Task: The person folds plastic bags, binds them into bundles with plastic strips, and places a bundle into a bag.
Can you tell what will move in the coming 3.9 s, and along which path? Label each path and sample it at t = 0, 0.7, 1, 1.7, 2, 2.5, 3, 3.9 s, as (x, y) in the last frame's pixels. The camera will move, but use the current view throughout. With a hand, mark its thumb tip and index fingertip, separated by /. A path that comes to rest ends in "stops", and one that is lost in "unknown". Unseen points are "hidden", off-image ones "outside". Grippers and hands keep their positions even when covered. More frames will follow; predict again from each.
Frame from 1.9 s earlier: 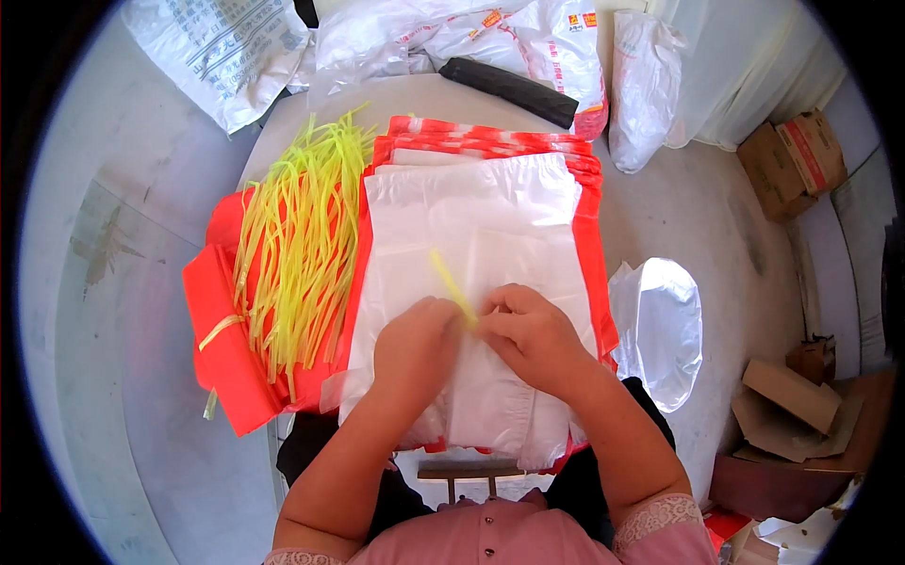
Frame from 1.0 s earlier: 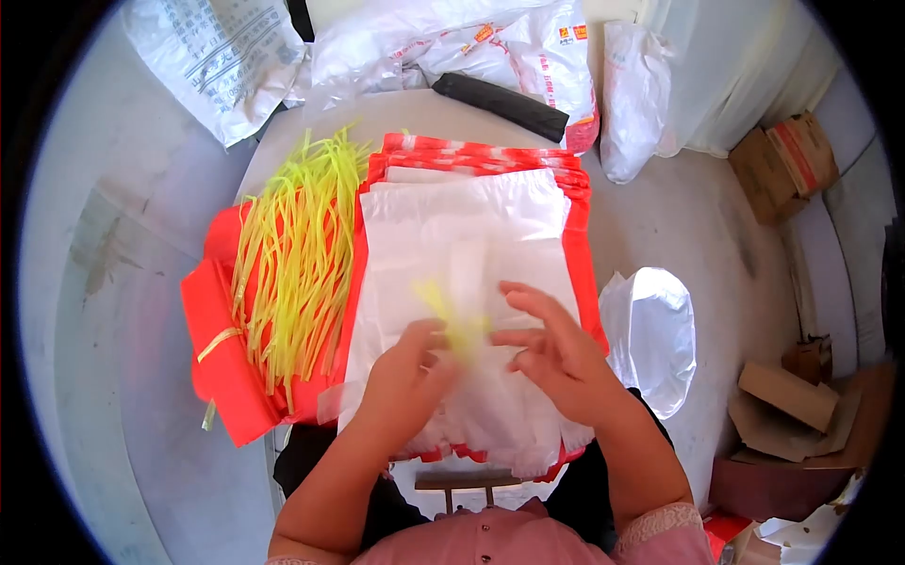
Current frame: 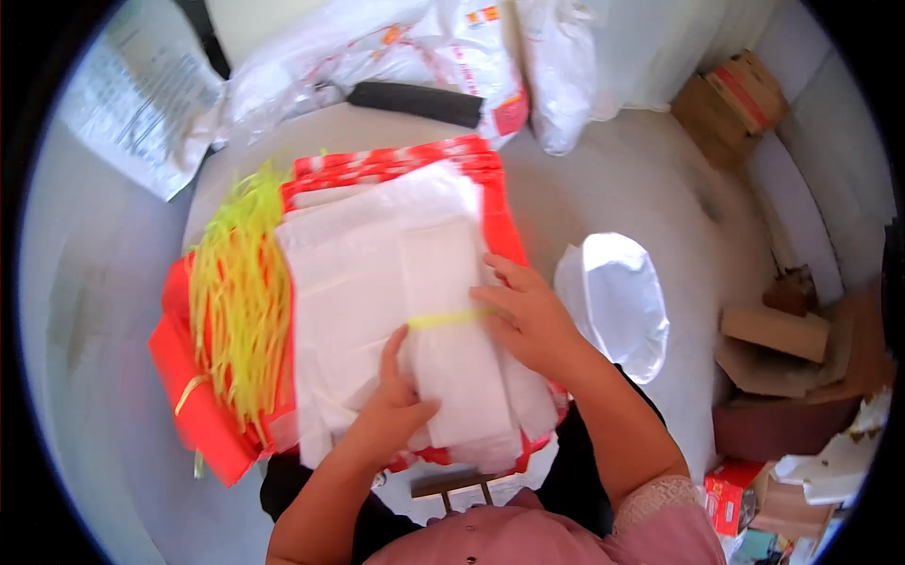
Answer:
white plastic bag bundle tied with yellow strip: (452, 336) (453, 335) (461, 339) (684, 410) (633, 440) (596, 403) (602, 384) (598, 386)
open white woven sack: (617, 304) (617, 304) (614, 310) (636, 387) stops
left hand: (432, 408)/(400, 334) (433, 413)/(434, 354) (446, 413)/(442, 351) (661, 463)/(672, 403) (638, 483)/(651, 469) (629, 478)/(638, 470) (628, 479)/(637, 472) (620, 484)/(630, 477)
right hand: (492, 314)/(475, 282) (623, 316)/(623, 294) (617, 391)/(615, 377) (694, 432)/(674, 405) (638, 449)/(637, 424) (598, 424)/(601, 414) (610, 412)/(612, 403) (608, 417)/(611, 416)

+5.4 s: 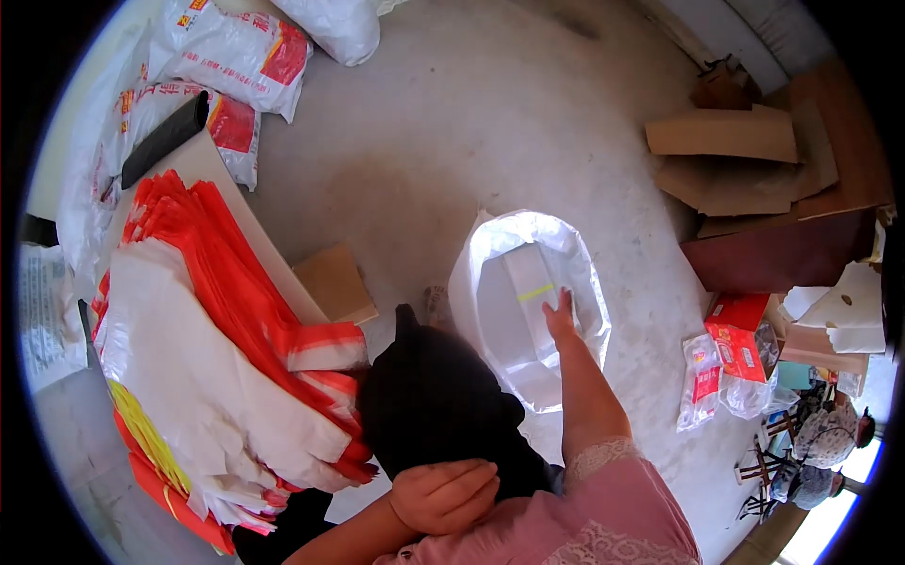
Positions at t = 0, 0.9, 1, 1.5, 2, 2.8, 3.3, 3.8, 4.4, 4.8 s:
left hand: (488, 492)/(496, 482) (338, 502)/(330, 491) (251, 467)/(219, 445) (217, 460)/(182, 434) (221, 470)/(191, 453) (220, 465)/(199, 447) (192, 457)/(174, 440) (216, 457)/(201, 437) (219, 451)/(206, 440) (204, 451)/(194, 436)
right hand: (539, 302)/(558, 286) (391, 270)/(379, 243) (304, 343)/(275, 317) (213, 421)/(189, 395) (221, 440)/(185, 412) (212, 441)/(183, 428) (201, 414)/(190, 405) (219, 446)/(199, 438) (185, 392)/(182, 376) (198, 366)/(183, 331)

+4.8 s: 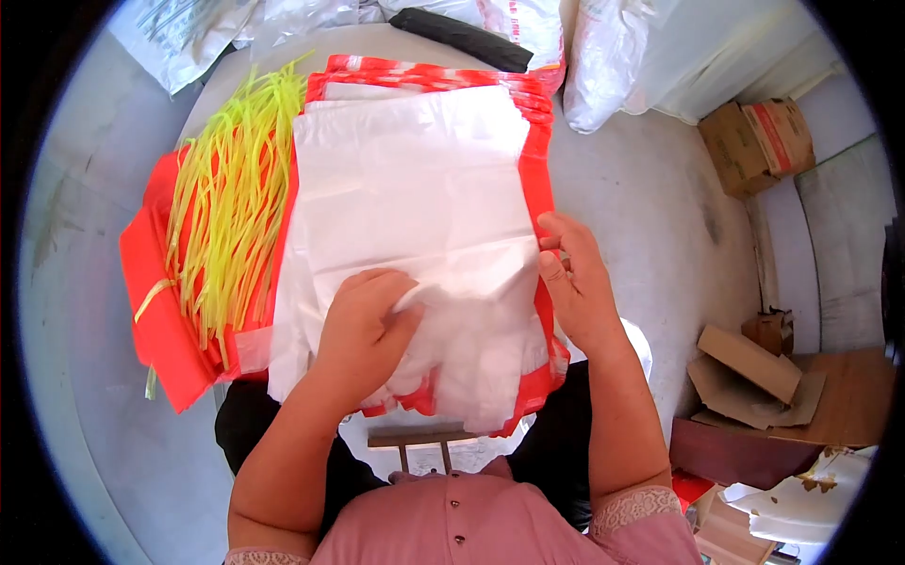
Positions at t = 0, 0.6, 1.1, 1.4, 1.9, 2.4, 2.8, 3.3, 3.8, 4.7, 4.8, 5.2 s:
left hand: (414, 312)/(416, 290) (414, 329)/(420, 309) (419, 350)/(427, 336) (417, 353)/(424, 341) (419, 356)/(430, 340) (422, 342)/(427, 322) (415, 316)/(411, 300) (401, 331)/(414, 294) (361, 320)/(374, 283) (338, 266)/(323, 255) (331, 268)/(313, 248) (331, 276)/(320, 266)
right hand: (541, 257)/(542, 221) (563, 330)/(524, 309) (500, 272)/(468, 254) (477, 252)/(449, 237) (474, 267)/(455, 229) (468, 286)/(446, 254) (464, 334)/(444, 317) (462, 310)/(442, 294) (472, 297)/(455, 281) (509, 235)/(508, 197) (512, 235)/(510, 207) (512, 224)/(507, 195)

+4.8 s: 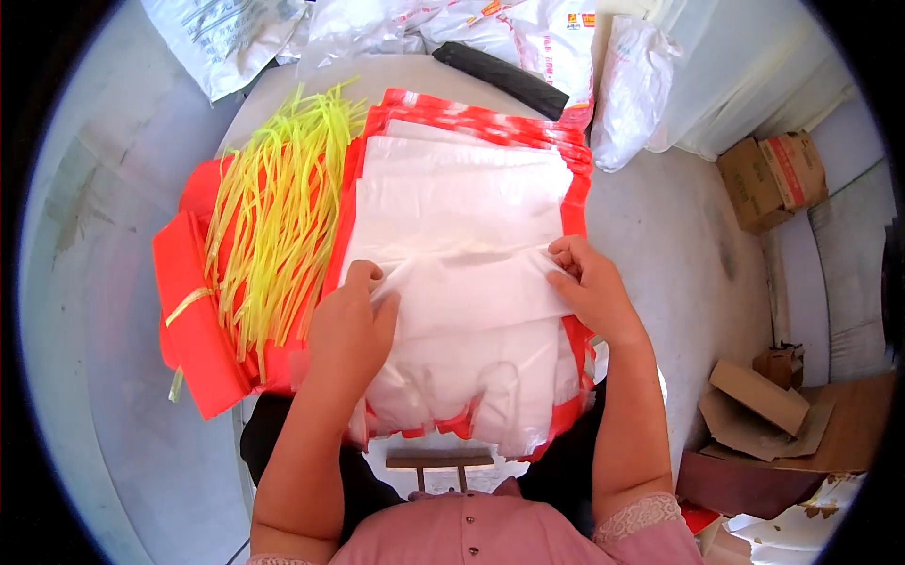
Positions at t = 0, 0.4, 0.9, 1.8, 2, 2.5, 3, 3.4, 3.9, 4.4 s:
bunch of white plastic bags: (467, 274) (462, 271) (458, 274) (459, 279) (474, 281) (469, 274) (474, 273) (473, 272) (506, 256) (496, 288)
left hand: (388, 298)/(371, 277) (389, 306)/(378, 295) (393, 297)/(382, 292) (385, 322)/(402, 279) (376, 306)/(375, 288) (384, 288)/(356, 229) (383, 276)/(378, 247) (442, 323)/(443, 265) (420, 318)/(429, 273) (472, 366)/(445, 303)
right hand: (554, 278)/(552, 251) (556, 269)/(553, 242) (490, 263)/(477, 225) (549, 293)/(523, 269) (559, 290)/(561, 274) (553, 243)/(560, 238) (562, 239)/(575, 221) (502, 314)/(481, 261) (598, 248)/(614, 210) (520, 260)/(524, 230)

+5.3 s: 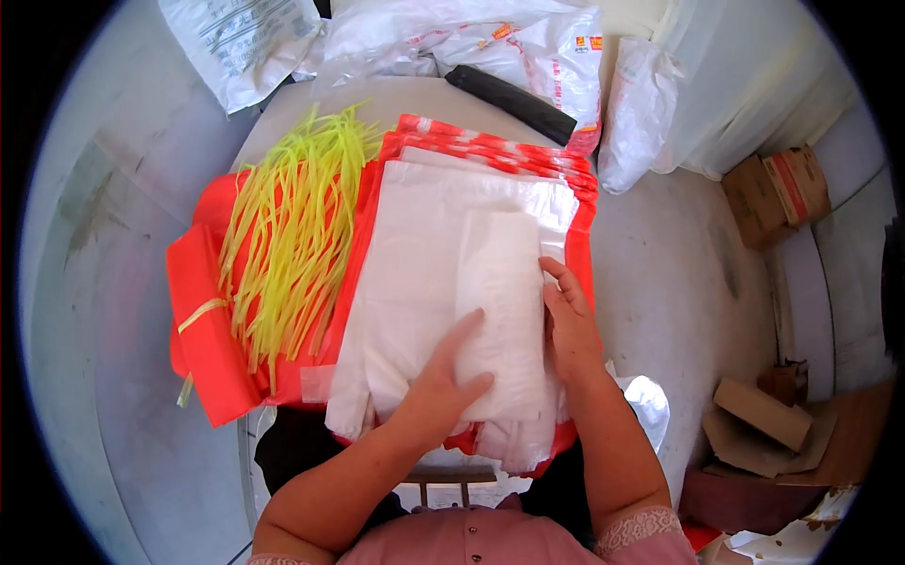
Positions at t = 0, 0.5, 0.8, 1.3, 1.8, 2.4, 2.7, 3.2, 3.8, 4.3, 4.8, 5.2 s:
bunch of white plastic bags: (501, 316) (503, 325) (526, 311) (521, 325) (537, 316) (530, 310) (534, 318) (523, 331) (521, 333) (516, 331) (524, 336) (521, 342)
yellow plastic strip: hidden hidden hidden hidden hidden hidden (307, 287) (396, 277) (439, 296) (581, 326) (524, 315) (472, 308)
left hand: (485, 383)/(474, 314) (491, 382)/(481, 313) (511, 394)/(504, 321) (501, 403)/(518, 366) (320, 364)/(345, 339) (317, 309)/(307, 310) (312, 292)/(308, 293) (515, 377)/(519, 367) (493, 352)/(479, 290) (494, 353)/(485, 299) (496, 353)/(483, 298) (453, 350)/(464, 318)
right hand: (543, 284)/(538, 258) (538, 295)/(529, 290) (538, 305)/(542, 299) (537, 317)/(530, 287) (554, 307)/(545, 284) (549, 305)/(542, 282) (554, 300)/(549, 275) (548, 307)/(543, 279) (566, 329)/(563, 299) (618, 333)/(619, 332) (539, 311)/(515, 318) (511, 316)/(495, 317)

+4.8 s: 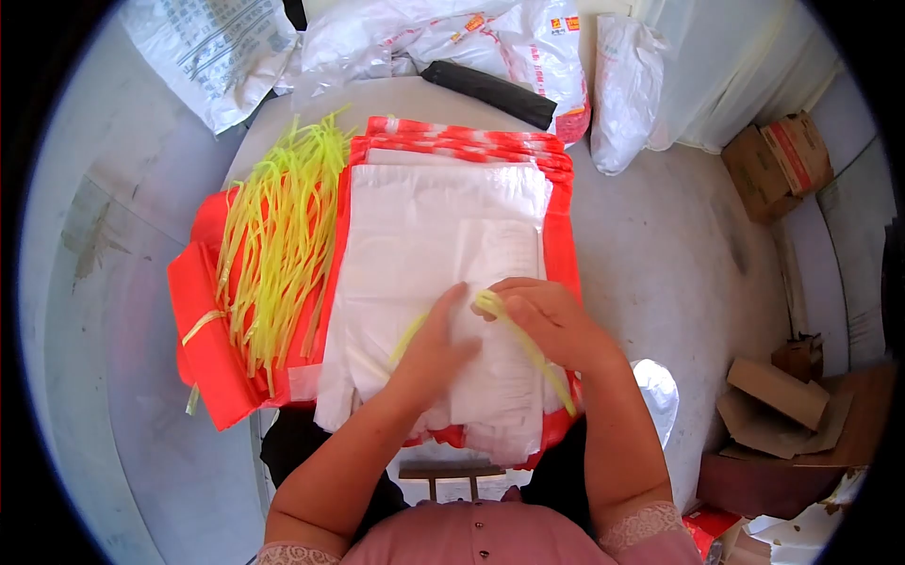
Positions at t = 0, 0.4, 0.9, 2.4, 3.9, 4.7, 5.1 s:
yellow plastic strip: (492, 304) (444, 300) (437, 289) (470, 314) (465, 331) (470, 313) (479, 306)
left hand: (475, 344)/(461, 289) (429, 343)/(438, 311) (432, 334)/(431, 324) (457, 319)/(454, 313) (446, 345)/(459, 313) (460, 318)/(453, 315) (464, 335)/(459, 329)
right hand: (505, 298)/(485, 307) (480, 306)/(468, 307) (476, 324)/(459, 298) (495, 321)/(483, 309) (463, 330)/(464, 322) (479, 333)/(480, 319) (482, 323)/(464, 292)

